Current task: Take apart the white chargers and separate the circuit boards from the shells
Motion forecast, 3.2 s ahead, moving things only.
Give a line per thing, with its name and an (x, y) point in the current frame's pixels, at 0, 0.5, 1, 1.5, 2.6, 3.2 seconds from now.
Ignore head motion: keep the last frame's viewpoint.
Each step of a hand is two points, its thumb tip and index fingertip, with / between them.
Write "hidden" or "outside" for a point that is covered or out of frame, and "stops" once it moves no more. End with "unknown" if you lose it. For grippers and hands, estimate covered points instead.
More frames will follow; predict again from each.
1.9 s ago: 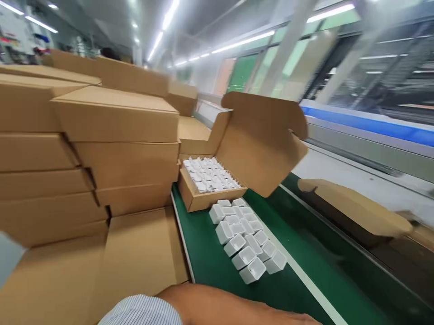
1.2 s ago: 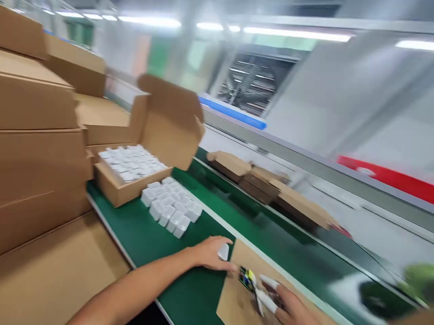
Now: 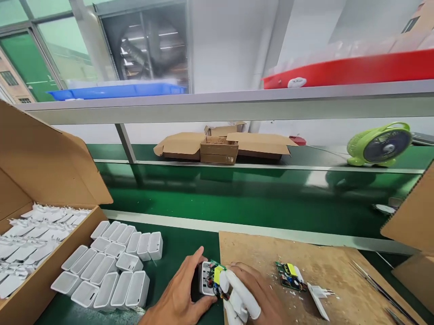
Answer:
white charger shell: (206, 278) (203, 279) (203, 279) (203, 280) (192, 273) (210, 280)
left hand: (208, 295)/(202, 248) (200, 288)/(202, 254) (202, 289)/(202, 255) (205, 289)/(202, 254) (206, 283)/(200, 243) (204, 268)/(195, 277)
right hand: (241, 302)/(227, 271) (242, 311)/(224, 269) (238, 306)/(223, 271) (236, 306)/(223, 273) unknown

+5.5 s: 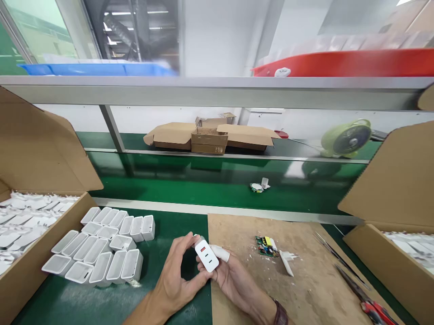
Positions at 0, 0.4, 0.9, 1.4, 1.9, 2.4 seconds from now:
white charger shell: (207, 255) (204, 252) (203, 255) (197, 235) (206, 227) (206, 227)
left hand: (205, 268)/(192, 234) (210, 276)/(199, 234) (202, 262)/(208, 251) (197, 238)/(201, 229) (198, 231)/(202, 215) (152, 234)/(151, 234)
right hand: (211, 246)/(202, 249) (204, 259)/(205, 244) (205, 267)/(205, 240) (212, 260)/(215, 255) (212, 261)/(215, 257) (217, 260)/(217, 258)

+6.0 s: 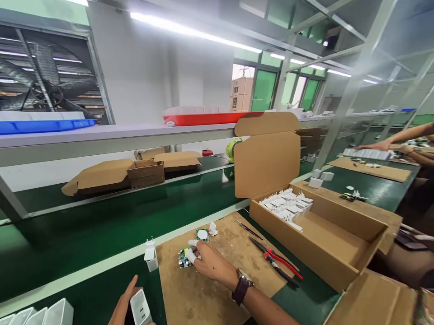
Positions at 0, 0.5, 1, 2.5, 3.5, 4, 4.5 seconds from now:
white charger shell: hidden (142, 303) (141, 295) (142, 293) (140, 294) (146, 290) (146, 282)
circuit board with plug cap: (186, 258) (175, 266) (163, 276) (153, 289) hidden hidden hidden
right hand: (192, 257)/(191, 259) (184, 274)/(174, 259) (176, 282)/(161, 264) (166, 295)/(154, 282) (155, 295)/(142, 294) (163, 300)/(144, 301) (157, 286)/(140, 284)

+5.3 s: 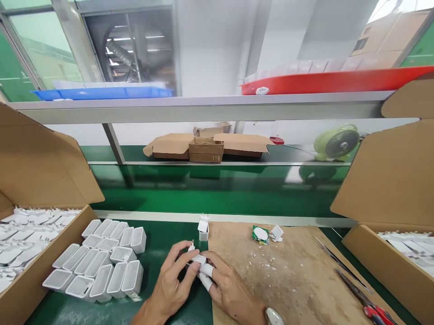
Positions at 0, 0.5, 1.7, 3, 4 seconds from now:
white charger shell: (201, 265) (195, 266) (204, 254) (195, 232) (195, 234)
left hand: (190, 261)/(196, 250) (183, 251)/(186, 259) (203, 273)/(201, 244) (195, 238)/(191, 213) unknown
right hand: (205, 273)/(193, 270) (203, 273)/(191, 263) (204, 263)/(204, 251) (218, 262)/(214, 236) (218, 267)/(218, 247)

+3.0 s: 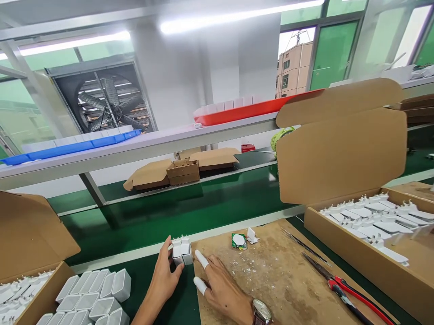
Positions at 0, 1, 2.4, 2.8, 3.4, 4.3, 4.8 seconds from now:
white charger shell: (118, 319) hidden hidden hidden (178, 290) (172, 282) (175, 285)
circuit board with plug cap: (239, 240) (239, 240) (227, 277) (215, 269) (196, 255) (181, 278) (184, 282)
right hand: (202, 279)/(195, 253) (204, 285)/(201, 264) (231, 293)/(226, 273) (214, 288)/(223, 286) (204, 271)/(197, 242) (201, 293)/(182, 270) (203, 297)/(184, 279)

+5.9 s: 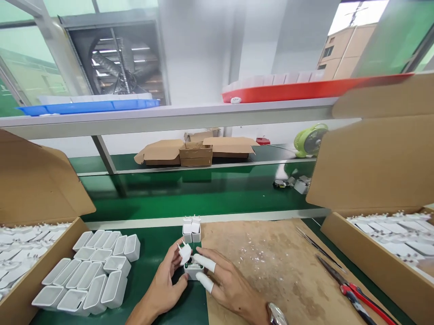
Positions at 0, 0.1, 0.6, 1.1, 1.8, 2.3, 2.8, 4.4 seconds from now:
white charger shell: (193, 270) (193, 270) (188, 277) (186, 266) (185, 268) (194, 266) (190, 265) (178, 234)
left hand: (190, 272)/(184, 239) (187, 271)/(184, 239) (186, 258)/(186, 251) (167, 246)/(175, 233) (171, 247)/(175, 258) (200, 285)/(181, 242) (198, 289)/(179, 241) (174, 240)/(179, 225)
right hand: (200, 276)/(191, 257) (197, 277)/(187, 262) (194, 286)/(185, 276) (197, 275)/(180, 266) (193, 275)/(183, 263) (198, 256)/(188, 260) (196, 257)/(187, 263) (217, 249)/(212, 247)

